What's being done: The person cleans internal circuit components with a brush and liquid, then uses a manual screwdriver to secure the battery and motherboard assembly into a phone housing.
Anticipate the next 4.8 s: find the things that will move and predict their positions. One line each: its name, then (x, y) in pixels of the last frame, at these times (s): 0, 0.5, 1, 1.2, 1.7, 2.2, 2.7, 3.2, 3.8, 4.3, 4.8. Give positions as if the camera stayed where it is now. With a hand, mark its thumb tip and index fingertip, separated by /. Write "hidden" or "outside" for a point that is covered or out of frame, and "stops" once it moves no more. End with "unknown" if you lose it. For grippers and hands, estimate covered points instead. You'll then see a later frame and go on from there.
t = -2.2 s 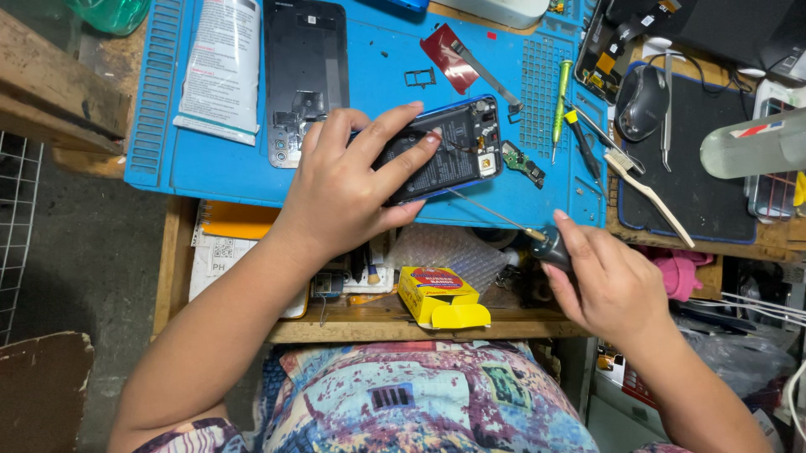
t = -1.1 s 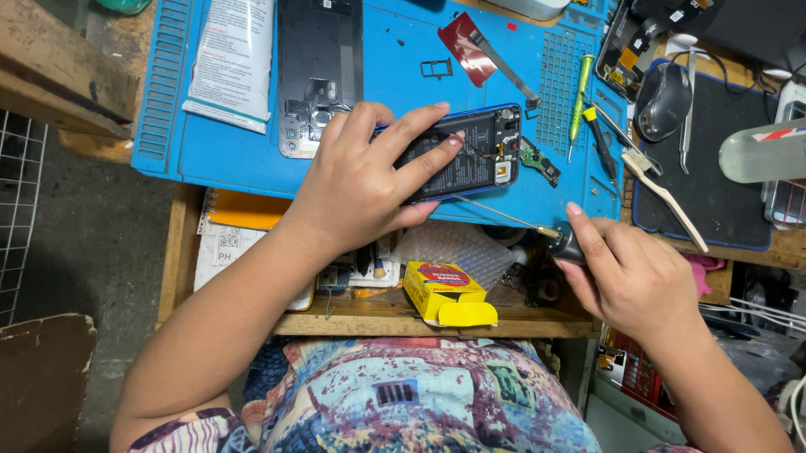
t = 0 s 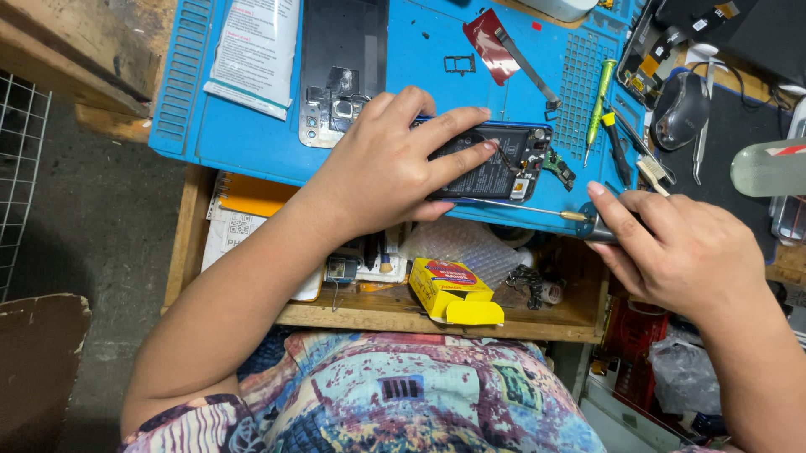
dark cordless rotary tool with long metal bit: (598, 224) (590, 219) (592, 220) (592, 220) (591, 218) (585, 217) (578, 220) (583, 224) (598, 223) (593, 223) (588, 220)
right hand: (599, 238)/(595, 187) (594, 234)/(586, 183) (600, 234)/(588, 185) (599, 233)/(589, 183) (595, 232)/(586, 181) (584, 229)/(577, 181) (572, 226)/(581, 185) (578, 232)/(588, 190) (602, 230)/(600, 189) (598, 228)/(592, 187) (595, 228)/(587, 184)

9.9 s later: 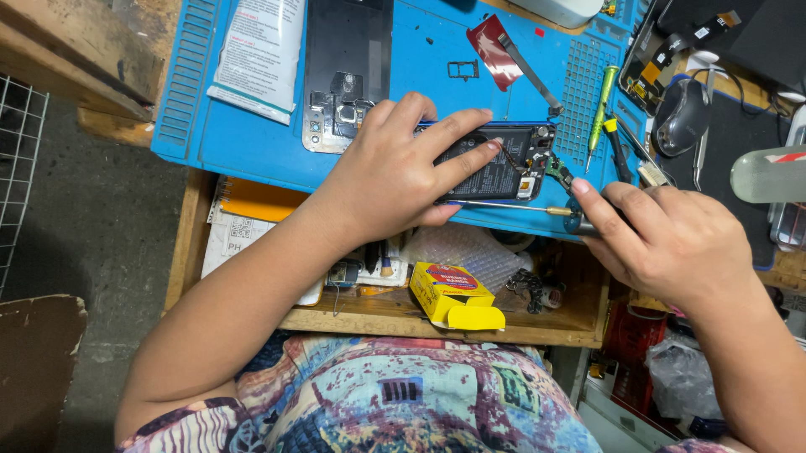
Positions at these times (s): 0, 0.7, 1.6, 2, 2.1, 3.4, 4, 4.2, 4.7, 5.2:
open blue phone housing with battery: (484, 167) (483, 166) (510, 158) (510, 154) (509, 153) (508, 162) (544, 277) (449, 335) stops
dark cordless rotary tool with long metal bit: (581, 219) (590, 218) (585, 269) (561, 274) (563, 279) (545, 273) (492, 274) (443, 264) (419, 275) (417, 271)
left hand: (446, 213)/(494, 148) (446, 215)/(495, 150) (455, 213)/(480, 141) (455, 213)/(482, 139) (455, 213)/(481, 139) (453, 220)/(479, 135) (476, 262)/(503, 192) (478, 214)/(478, 210) (443, 180)/(444, 197) (444, 192)/(445, 215)
right hand: (596, 224)/(579, 180) (602, 222)/(590, 177) (579, 284)/(587, 240) (558, 287)/(564, 243) (562, 292)/(567, 246) (540, 294)/(547, 249) (495, 277)/(501, 222) (433, 275)/(477, 227) (442, 245)/(466, 208) (481, 136)/(470, 116)

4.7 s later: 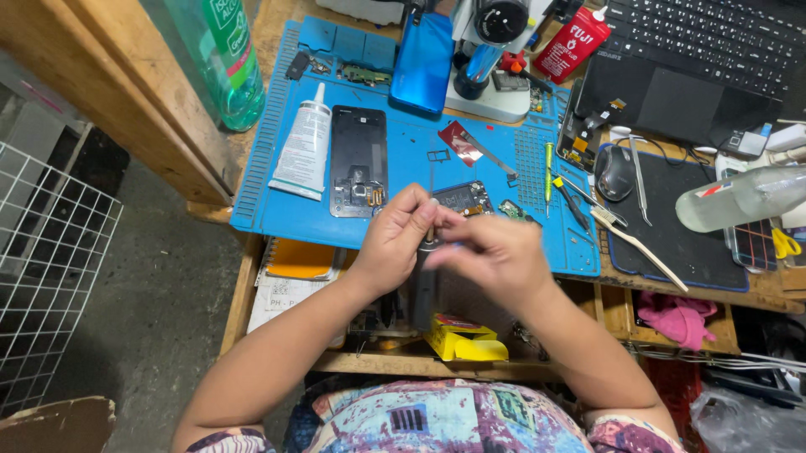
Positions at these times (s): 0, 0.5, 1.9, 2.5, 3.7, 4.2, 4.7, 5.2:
dark cordless rotary tool with long metal bit: (426, 277) (424, 273) (432, 284) (443, 285) (454, 300) (455, 302) (454, 303) (459, 308)
left hand: (432, 204)/(435, 219) (433, 210)/(438, 230) (447, 223)/(465, 209) (460, 230)/(473, 196) (474, 253)/(487, 239) (469, 245)/(481, 244) (465, 248)/(480, 235) (468, 257)/(482, 237)
right hand: (439, 251)/(451, 222) (452, 173)/(443, 163) (466, 177)/(445, 179) (475, 180)/(462, 182) (488, 202)/(474, 204) (484, 196)/(466, 194) (476, 198)/(459, 199) (487, 201)/(471, 206)

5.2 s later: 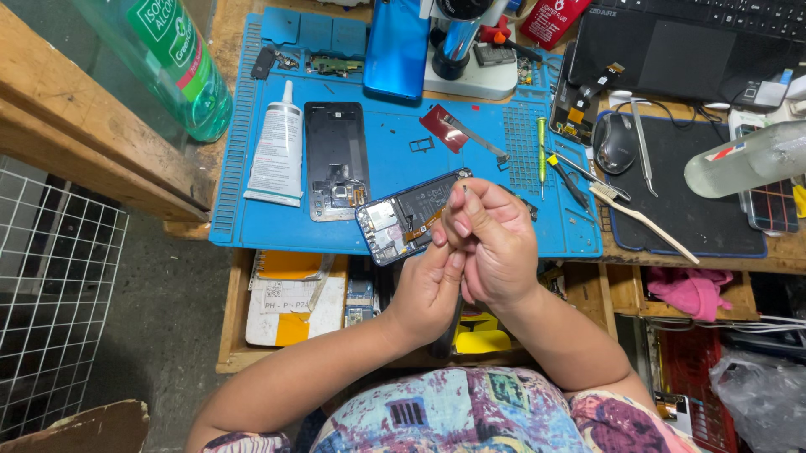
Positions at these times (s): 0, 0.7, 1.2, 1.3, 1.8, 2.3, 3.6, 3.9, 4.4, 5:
open blue phone housing with battery: (417, 215) (417, 215) (417, 215) (417, 215) (410, 203) (453, 230) (479, 226) (485, 207) (467, 206) (462, 201)
dark cordless rotary tool with long metal bit: (452, 308) (440, 286) (488, 229) (536, 238) (564, 286) (548, 229) (572, 300) (555, 292) (562, 278) (535, 254)
left hand: (460, 254)/(473, 230) (420, 219)/(429, 232) (457, 216)/(437, 148) (439, 244)/(398, 145) (409, 263)/(401, 181) (416, 254)/(470, 198) (445, 289)/(461, 197) (442, 271)/(458, 202) (447, 258)/(459, 220) (450, 257)/(461, 222)
right hand: (473, 194)/(456, 201) (556, 264)/(552, 270) (469, 258)/(466, 199) (522, 258)/(511, 201) (541, 311)/(531, 269) (512, 260)/(529, 210) (586, 303)/(558, 258) (553, 307)/(547, 257) (558, 294)/(559, 251) (533, 269)/(525, 236)

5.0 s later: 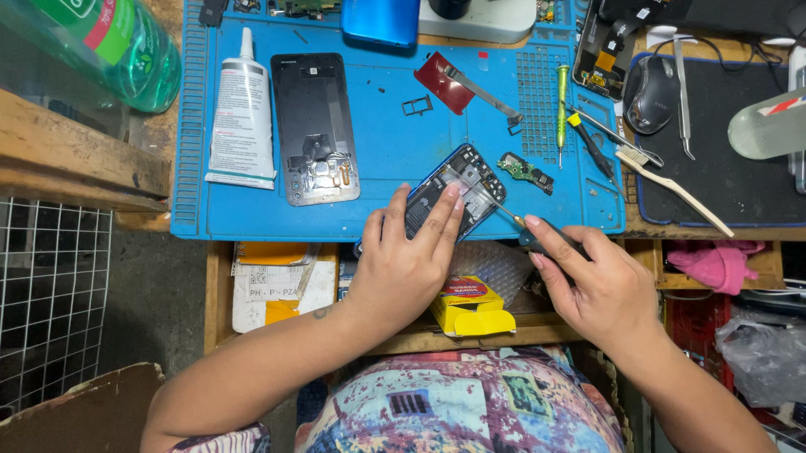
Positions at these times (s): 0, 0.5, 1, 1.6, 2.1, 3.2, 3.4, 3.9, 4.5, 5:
dark cordless rotary tool with long metal bit: (539, 240) (539, 239) (546, 236) (536, 239) (536, 238) (539, 236) (538, 236) (541, 236) (542, 248) (554, 259)
right hand: (536, 257)/(529, 219) (535, 258)/(529, 220) (540, 256)/(536, 217) (531, 259)/(526, 222) (532, 257)/(527, 218) (535, 258)/(528, 217) (534, 259)/(528, 218) (538, 257)/(531, 216) (546, 264)/(540, 217) (557, 317)/(551, 212)

